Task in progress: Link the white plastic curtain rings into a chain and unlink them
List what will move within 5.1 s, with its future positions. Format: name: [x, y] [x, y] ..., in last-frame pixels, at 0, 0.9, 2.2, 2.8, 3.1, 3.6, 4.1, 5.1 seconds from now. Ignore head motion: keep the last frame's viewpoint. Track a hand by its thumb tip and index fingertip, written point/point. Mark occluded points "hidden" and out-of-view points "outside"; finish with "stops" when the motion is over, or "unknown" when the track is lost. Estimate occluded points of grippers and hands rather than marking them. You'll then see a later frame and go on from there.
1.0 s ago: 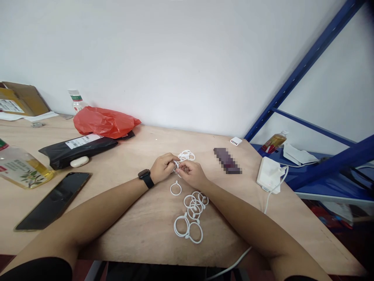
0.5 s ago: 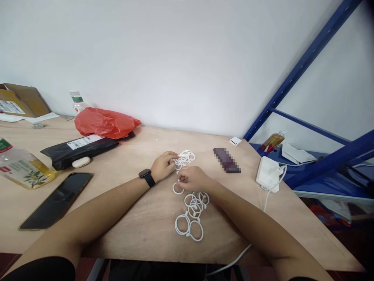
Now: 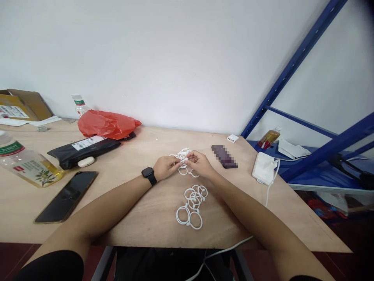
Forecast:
white plastic curtain ring: [190, 194] [190, 194] [190, 194] [190, 194] [190, 194] [191, 193] [185, 169] [184, 168]
left hand: [182, 163]/[183, 164] [183, 163]/[184, 164] [182, 164]/[184, 163] [177, 167]/[182, 168] [179, 165]/[185, 159] [192, 195]/[192, 191] [183, 166]/[183, 168] [179, 162]/[183, 159]
right hand: [184, 161]/[186, 158] [192, 164]/[185, 158] [185, 165]/[183, 166] [183, 169]/[179, 170] [186, 165]/[182, 164] [190, 160]/[187, 159] [191, 159]/[187, 159] [195, 160]/[189, 160]

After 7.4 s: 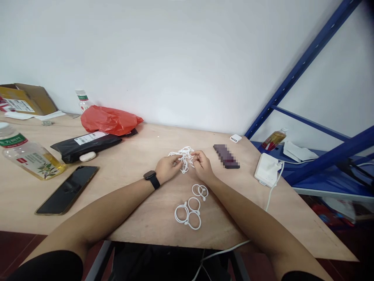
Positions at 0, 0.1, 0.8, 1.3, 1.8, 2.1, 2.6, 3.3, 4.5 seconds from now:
white plastic curtain ring: [203, 190] [203, 190] [203, 190] [203, 190] [203, 190] [203, 190] [203, 190] [203, 190] [196, 186]
left hand: [182, 162]/[183, 156] [184, 163]/[184, 158] [181, 160]/[180, 153] [184, 164]/[187, 158] [185, 168]/[189, 163] [184, 165]/[184, 165] [180, 159]/[179, 149] [185, 168]/[184, 169] [187, 188]/[193, 187]
right hand: [194, 160]/[191, 155] [191, 159]/[190, 155] [188, 160]/[187, 153] [191, 159]/[186, 157] [193, 162]/[190, 165] [192, 162]/[188, 160] [190, 159]/[190, 155] [187, 161]/[187, 158] [192, 157]/[191, 155]

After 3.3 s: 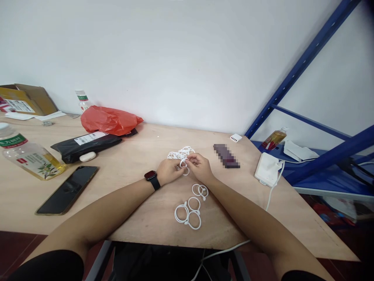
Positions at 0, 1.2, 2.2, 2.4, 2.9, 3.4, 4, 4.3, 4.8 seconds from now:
white plastic curtain ring: [197, 190] [194, 186] [188, 165] [188, 164] [185, 165] [183, 165] hidden hidden hidden
white plastic curtain ring: [203, 190] [196, 186] [189, 181] [189, 181] [189, 181] [189, 181] [189, 181] [190, 175] [189, 167]
left hand: [185, 168]/[184, 168] [187, 187]/[193, 187] [184, 162]/[186, 160] [183, 162]/[185, 159] [182, 163]/[187, 160] [178, 164]/[185, 164] [188, 176]/[192, 174] [190, 178]/[191, 179] [183, 161]/[184, 163]
right hand: [186, 160]/[187, 158] [192, 157]/[191, 154] [188, 161]/[187, 160] [189, 160]/[188, 162] [187, 163]/[186, 166] [186, 166]/[185, 169] [188, 159]/[188, 158] [191, 157]/[189, 159] [189, 163]/[186, 161]

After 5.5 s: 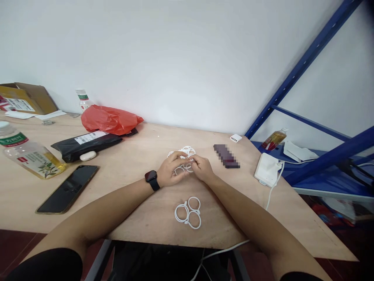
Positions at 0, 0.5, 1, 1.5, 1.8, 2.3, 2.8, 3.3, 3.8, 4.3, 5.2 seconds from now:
white plastic curtain ring: [193, 203] [194, 187] [189, 177] [188, 177] [186, 166] [186, 166] [187, 169] [187, 170] [190, 167] hidden hidden
white plastic curtain ring: [194, 219] [192, 198] [188, 187] [187, 179] [181, 170] [181, 169] [181, 171] [180, 172] [180, 171] [181, 172] [188, 167]
white plastic curtain ring: [181, 213] [180, 198] [179, 194] [177, 189] stops
left hand: [188, 175]/[193, 165] [198, 205]/[197, 201] [193, 195]/[193, 185] [194, 183]/[195, 175] [190, 170]/[190, 163] [187, 169]/[191, 164] [188, 174]/[191, 170] [187, 170]/[191, 169] [184, 162]/[185, 160] [183, 161]/[185, 159] [189, 167]/[182, 175]
right hand: [193, 162]/[187, 161] [192, 159]/[190, 152] [191, 158]/[189, 154] [191, 159]/[189, 155] [193, 158]/[188, 156] [190, 164]/[187, 162] [191, 165]/[190, 170] [192, 164]/[190, 167] [192, 158]/[191, 150] [186, 168]/[184, 169] [191, 166]/[190, 168]

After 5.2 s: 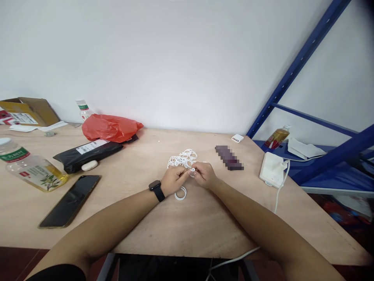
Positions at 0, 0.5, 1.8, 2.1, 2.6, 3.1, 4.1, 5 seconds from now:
white plastic curtain ring: [181, 193] [181, 193] [185, 174] [186, 173] [188, 171] [189, 174] [188, 174] [185, 170]
left hand: [191, 171]/[185, 180] [187, 168]/[188, 163] [187, 172]/[189, 171] [189, 170]/[188, 170] [185, 170]/[191, 167] [189, 173]/[189, 174] [188, 175]/[187, 178] [186, 170]/[183, 168]
right hand: [193, 171]/[192, 173] [195, 163]/[193, 162] [188, 172]/[191, 176] [190, 171]/[193, 176] [195, 165]/[199, 172] [192, 170]/[189, 167] [193, 175]/[189, 174] [191, 168]/[187, 164]

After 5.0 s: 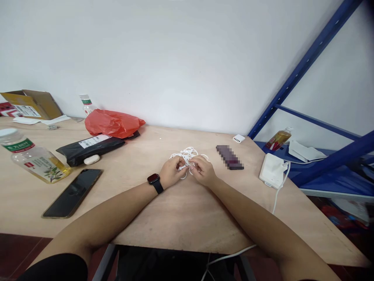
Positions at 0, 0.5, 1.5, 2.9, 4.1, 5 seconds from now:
white plastic curtain ring: [186, 168] [185, 167] [189, 170] stops
left hand: [187, 168]/[184, 166] [186, 168]/[188, 157] [189, 173]/[193, 164] [191, 182]/[182, 153] [193, 182]/[183, 179] [188, 175]/[188, 165]
right hand: [191, 166]/[188, 162] [190, 167]/[186, 162] [194, 170]/[193, 171] [197, 157]/[197, 151] [196, 162]/[191, 162] [195, 164]/[190, 163]

